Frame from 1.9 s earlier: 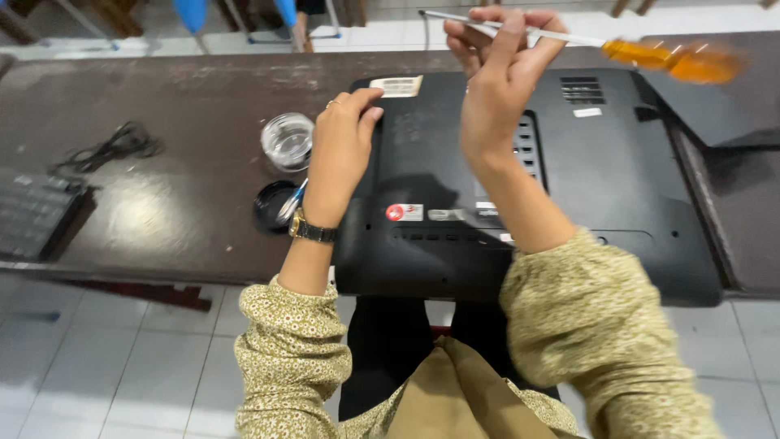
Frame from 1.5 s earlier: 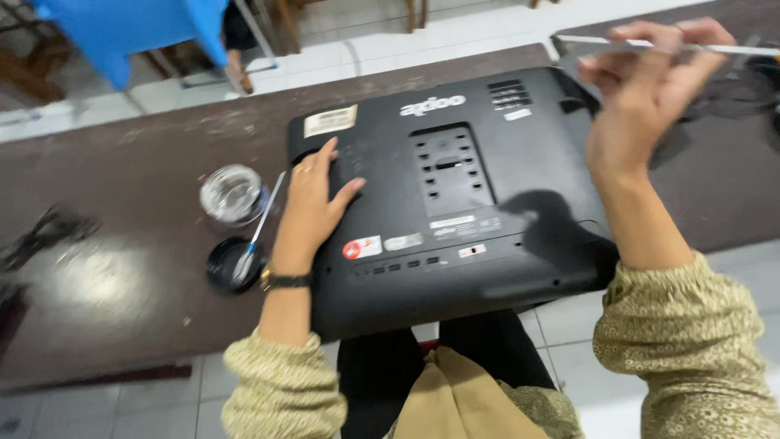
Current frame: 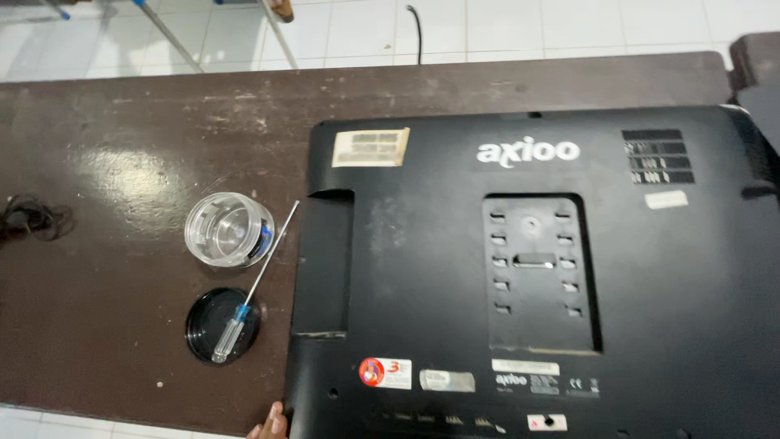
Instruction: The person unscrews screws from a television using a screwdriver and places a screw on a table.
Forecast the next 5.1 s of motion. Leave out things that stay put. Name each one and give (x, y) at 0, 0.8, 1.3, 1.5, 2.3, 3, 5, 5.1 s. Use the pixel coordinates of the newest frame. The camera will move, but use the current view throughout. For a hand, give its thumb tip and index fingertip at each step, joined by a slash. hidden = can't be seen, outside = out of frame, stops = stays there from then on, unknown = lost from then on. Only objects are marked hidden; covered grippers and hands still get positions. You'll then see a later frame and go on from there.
large orange-handled screwdriver: hidden outside outside outside (719, 427) (587, 339) (699, 415) (703, 411)
black Axioo television: (528, 285) (530, 280) (517, 274) (520, 256) stops

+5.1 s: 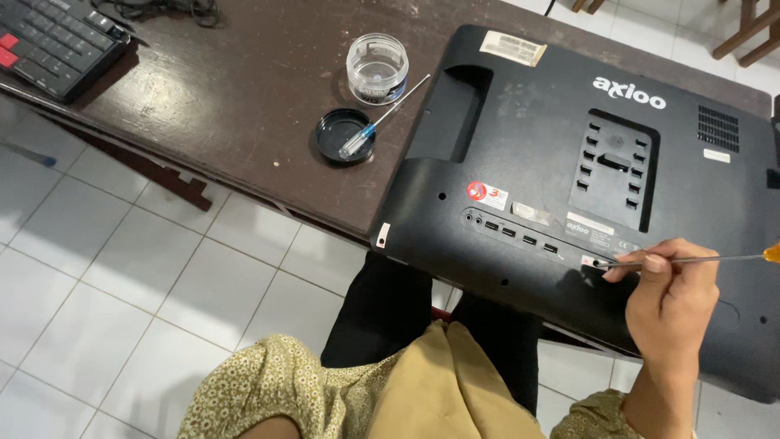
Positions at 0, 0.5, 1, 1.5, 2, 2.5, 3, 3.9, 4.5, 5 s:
large orange-handled screwdriver: (758, 256) (710, 278) (653, 244) (576, 119) (559, 157) (487, 189) (484, 183) (515, 151) (521, 157) (570, 123)
right hand: (658, 248)/(658, 257) (683, 261)/(674, 268) (664, 251)/(628, 231) (528, 139)/(518, 140) (484, 166)/(480, 182) (449, 203)/(470, 204) (448, 201)/(451, 205) (464, 187)/(457, 186) (463, 186)/(457, 186) (488, 165)/(484, 168)

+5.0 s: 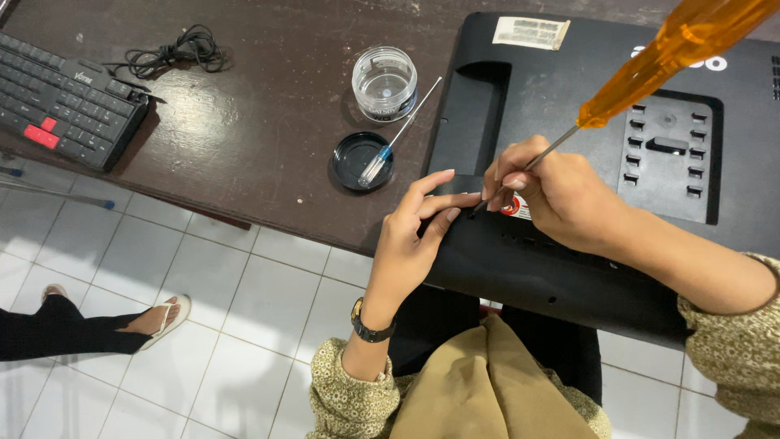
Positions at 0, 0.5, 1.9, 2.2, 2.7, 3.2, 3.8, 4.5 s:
large orange-handled screwdriver: (590, 117) (611, 106) (539, 46) (525, 51) outside outside outside outside
small screwdriver with clear and blue handle: (388, 149) (388, 149) (388, 149) (388, 149) (388, 149) (388, 149) (383, 149) (416, 166)
left hand: (454, 211)/(456, 173) (476, 226)/(458, 173) (375, 72)/(376, 40) (379, 73)/(391, 46) (460, 173)/(463, 144) (370, 198)/(343, 178) (376, 182)/(361, 176) (402, 229)/(398, 211)
right hand: (502, 174)/(499, 176) (512, 168)/(506, 170) (466, 14)/(446, 5) (456, 18)/(437, 9) outside outside outside outside

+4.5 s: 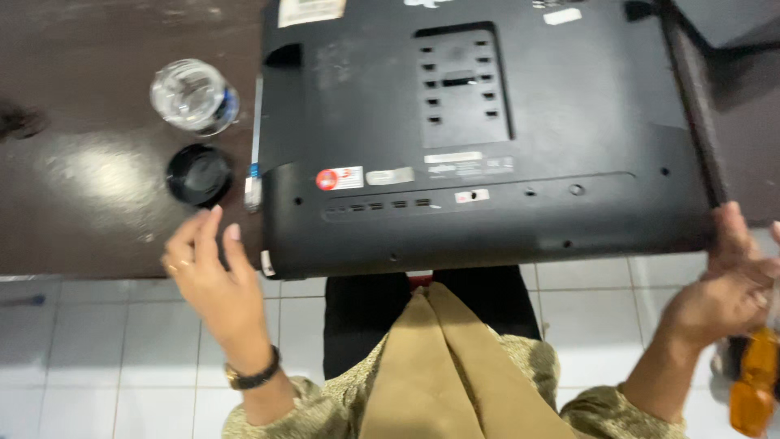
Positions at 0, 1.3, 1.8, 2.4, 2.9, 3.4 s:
large orange-handled screwdriver: (765, 335) hidden (735, 280) (725, 278) (735, 278) (728, 273)
black Axioo television: (469, 128) (466, 111) (474, 116) (467, 117) stops
left hand: (228, 226)/(217, 210) (272, 254)/(266, 233) (289, 266)/(257, 239) (281, 267)/(247, 241) (277, 273)/(241, 246) (281, 267)/(245, 245)

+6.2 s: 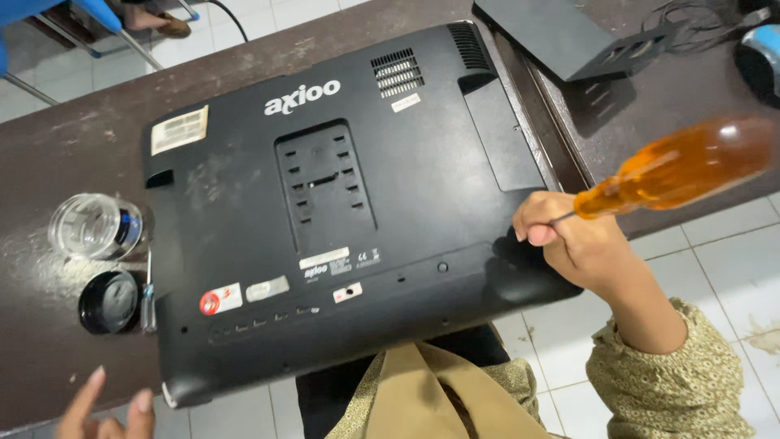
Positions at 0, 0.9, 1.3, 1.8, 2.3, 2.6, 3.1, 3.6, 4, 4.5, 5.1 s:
large orange-handled screwdriver: (590, 205) (610, 155) (647, 145) (583, 125) (647, 161) (623, 147) (632, 146) (621, 138) (666, 150) (650, 172) (725, 153)
left hand: (146, 393)/(114, 379) (611, 212)/(655, 110) (654, 188)/(697, 117) (665, 194)/(574, 145) (624, 184)/(700, 107) (696, 197)/(647, 121) (670, 195)/(602, 157) (674, 202)/(631, 157) (623, 202)/(711, 177) (767, 276)/(745, 163) (508, 201)/(508, 142)
right hand: (542, 232)/(534, 233) (548, 214)/(546, 236) (548, 216)/(543, 234) (527, 221)/(561, 193) (559, 212)/(547, 231) (563, 197)/(592, 181) (537, 222)/(552, 176) (534, 217)/(544, 184) (595, 196)/(602, 175) (557, 211)/(551, 212) (599, 189)/(626, 169)

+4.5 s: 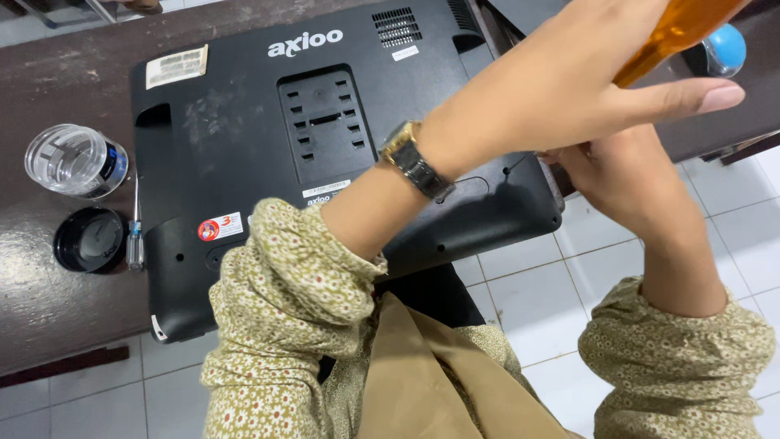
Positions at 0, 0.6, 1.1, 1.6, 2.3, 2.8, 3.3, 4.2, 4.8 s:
large orange-handled screwdriver: (636, 68) (688, 65) (724, 78) (517, 204) (432, 212) (737, 250) (755, 236) (636, 167) (732, 103)
tiny dark screw: hidden (504, 173) (508, 150) (326, 177) hidden hidden hidden hidden hidden
left hand: (727, 96)/(710, 31) (518, 111)/(518, 63) (512, 163)/(514, 142) (322, 184)/(316, 173) (66, 138)/(64, 131) (356, 238)/(341, 203) (466, 254)/(434, 206) (594, 186)/(594, 107) outside/(754, 71)
right hand: (553, 131)/(548, 134) (589, 108)/(611, 88) (623, 91)/(648, 82) (483, 165)/(489, 157) (391, 179)/(391, 160) (694, 217)/(687, 212) (681, 218)/(683, 212) (597, 198)/(592, 203) (693, 179)/(723, 132)

